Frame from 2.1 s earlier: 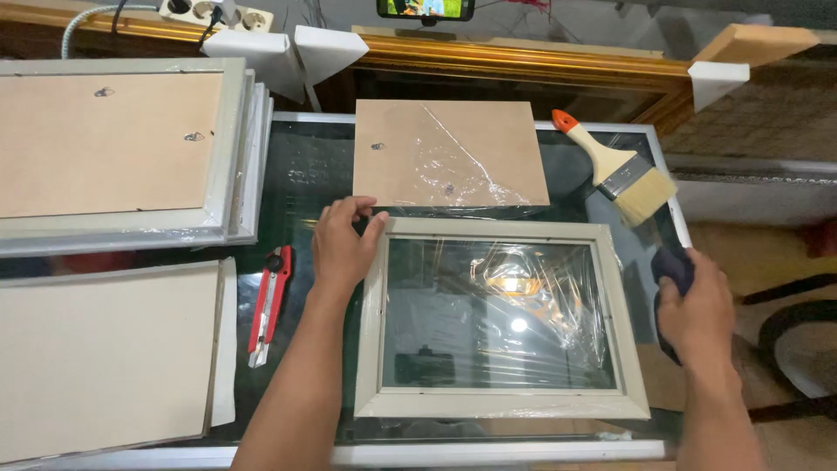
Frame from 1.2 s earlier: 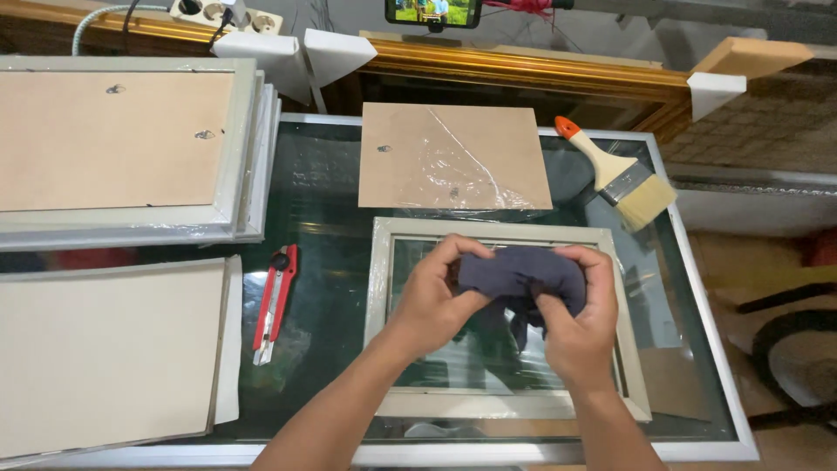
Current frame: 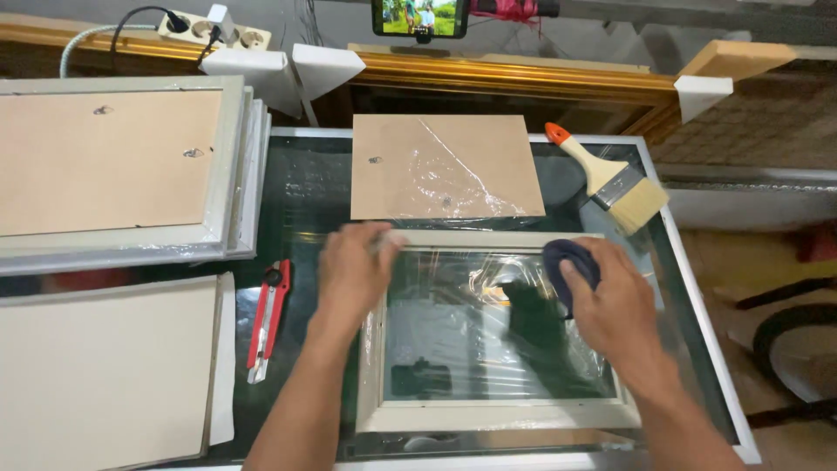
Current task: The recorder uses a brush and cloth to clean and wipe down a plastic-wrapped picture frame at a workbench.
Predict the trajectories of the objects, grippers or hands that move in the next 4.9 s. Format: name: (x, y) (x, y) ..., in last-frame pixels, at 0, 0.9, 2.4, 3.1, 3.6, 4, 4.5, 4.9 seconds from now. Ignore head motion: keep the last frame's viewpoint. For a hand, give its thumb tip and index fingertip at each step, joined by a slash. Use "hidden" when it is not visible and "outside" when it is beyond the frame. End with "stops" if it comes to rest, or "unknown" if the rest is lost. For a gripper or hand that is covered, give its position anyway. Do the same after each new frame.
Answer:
dark blue cloth: (569, 270) (553, 299) (461, 373) (566, 267) (573, 374) (442, 365) (448, 330) (571, 326)
left hand: (391, 247)/(389, 232) (388, 239)/(376, 234) stops
right hand: (564, 267)/(574, 248) (552, 304)/(561, 285) (458, 394)/(455, 358) (565, 274)/(562, 255) (576, 392)/(558, 370) (449, 381)/(428, 358) (458, 348)/(445, 322) (574, 341)/(562, 315)

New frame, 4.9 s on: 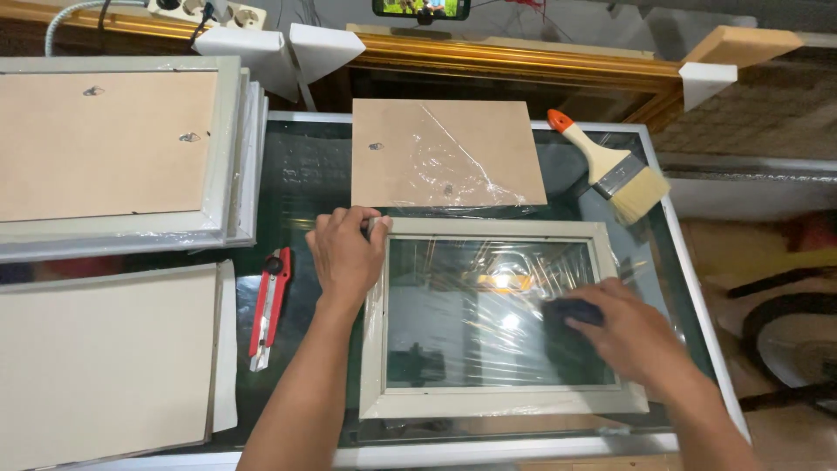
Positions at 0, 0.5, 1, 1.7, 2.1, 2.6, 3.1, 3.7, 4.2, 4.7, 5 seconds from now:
dark blue cloth: (573, 314) (418, 295) (429, 281) (433, 277) (419, 339) (418, 248) (560, 260) (440, 265) (560, 245) (608, 359) (427, 345)
right hand: (576, 329)/(564, 303) (420, 308)/(414, 284) (426, 292)/(433, 271) (435, 291)/(435, 261) (437, 361)/(413, 327) (419, 259)/(415, 241) (556, 273)/(553, 247) (434, 278)/(440, 260) (562, 246)/(575, 233) (608, 375)/(588, 349) (439, 361)/(418, 338)

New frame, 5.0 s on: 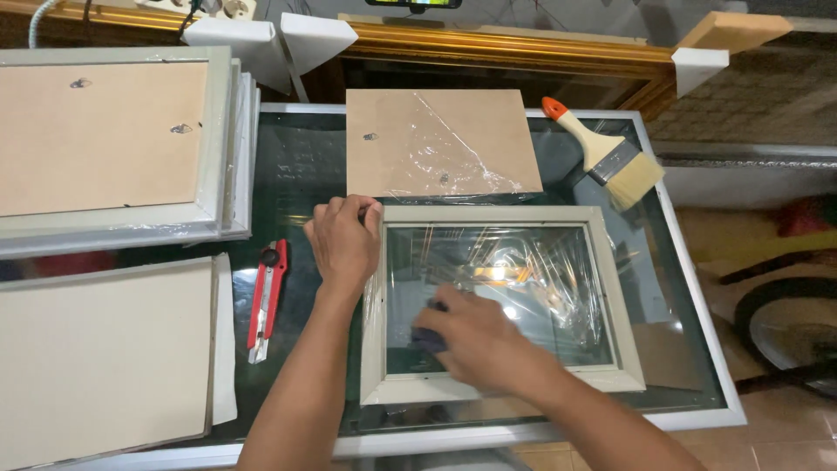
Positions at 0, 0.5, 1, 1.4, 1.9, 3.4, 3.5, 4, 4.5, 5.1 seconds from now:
dark blue cloth: (429, 335) (598, 318) (437, 308) (517, 285) (561, 266) (398, 289) (405, 328) (400, 234) (575, 245) (433, 335)
right hand: (441, 351)/(420, 329) (600, 332)/(596, 309) (446, 319)/(436, 296) (524, 297)/(519, 277) (561, 273)/(572, 264) (415, 303)/(400, 281) (420, 359)/(410, 345) (410, 244)/(404, 227) (578, 254)/(574, 237) (449, 353)/(426, 323)

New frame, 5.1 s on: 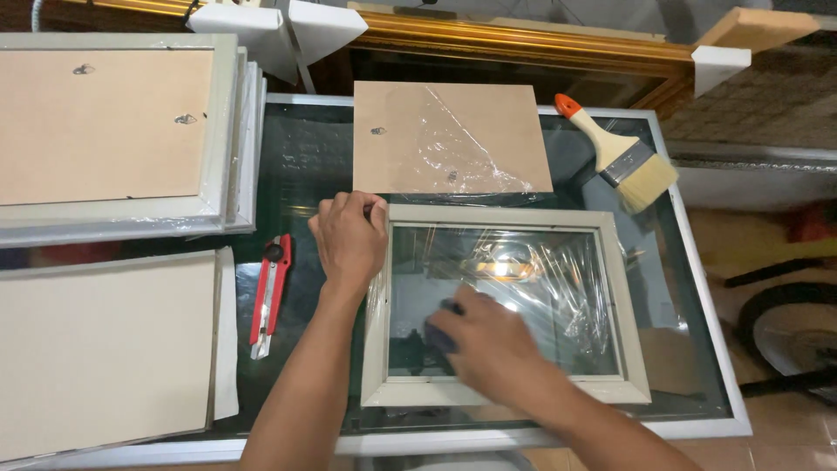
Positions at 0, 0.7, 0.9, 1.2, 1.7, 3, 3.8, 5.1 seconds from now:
dark blue cloth: (441, 334) (458, 325) (414, 320) (602, 292) (449, 302) (400, 270) (400, 236) (569, 239)
right hand: (457, 353)/(434, 322) (470, 343)/(453, 312) (419, 333)/(410, 311) (599, 294)/(613, 288) (446, 313)/(455, 296) (402, 278)/(415, 263) (412, 249)/(407, 223) (573, 246)/(569, 225)

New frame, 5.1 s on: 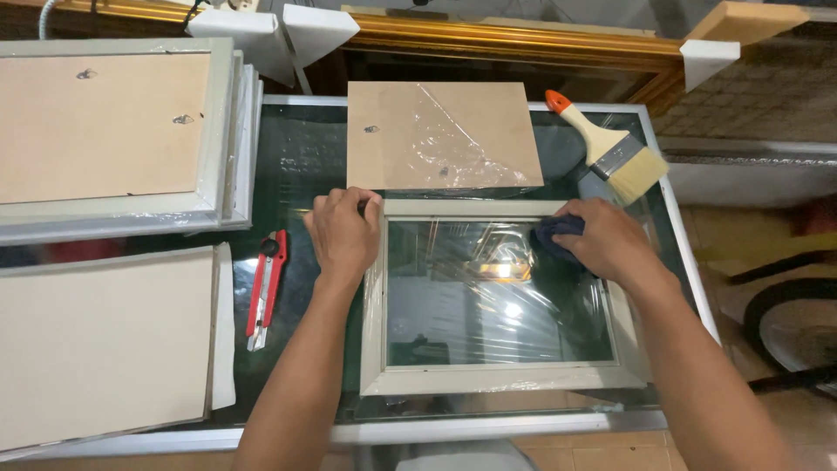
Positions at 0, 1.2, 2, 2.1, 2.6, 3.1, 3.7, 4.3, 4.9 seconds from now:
dark blue cloth: (560, 234) (583, 291) (576, 293) (567, 291) (515, 310) (398, 320) (435, 290) (546, 268) (405, 292)
right hand: (564, 241)/(560, 221) (592, 306)/(585, 282) (579, 302)/(573, 281) (573, 301)/(576, 276) (516, 322)/(513, 300) (405, 342)/(412, 307) (440, 303)/(449, 274) (543, 279)/(562, 259) (413, 309)/(410, 283)

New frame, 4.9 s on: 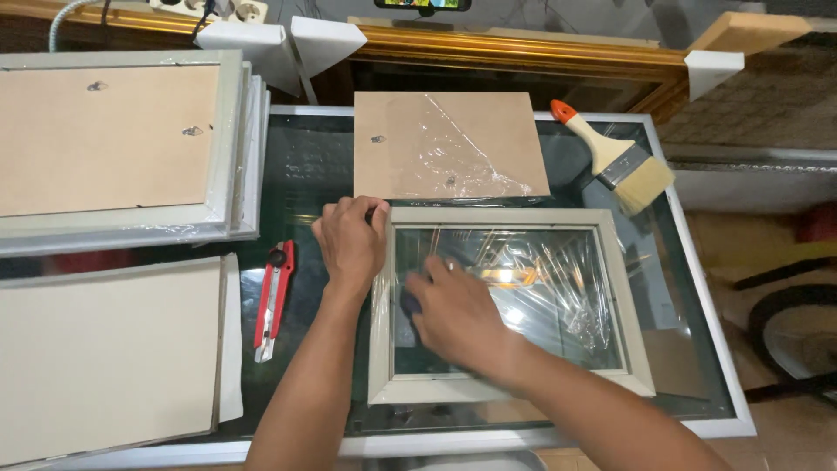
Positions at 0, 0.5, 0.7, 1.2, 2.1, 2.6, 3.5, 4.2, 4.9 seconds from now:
dark blue cloth: (413, 298) (407, 229) (438, 229) (561, 236) (432, 232) (557, 232) (437, 348) (471, 332) (517, 312)
right hand: (421, 316)/(418, 290) (409, 243)/(413, 222) (444, 241)/(443, 222) (565, 241)/(561, 228) (432, 248)/(438, 228) (559, 235)/(561, 223) (445, 365)/(437, 333) (476, 349)/(471, 320) (513, 323)/(521, 296)

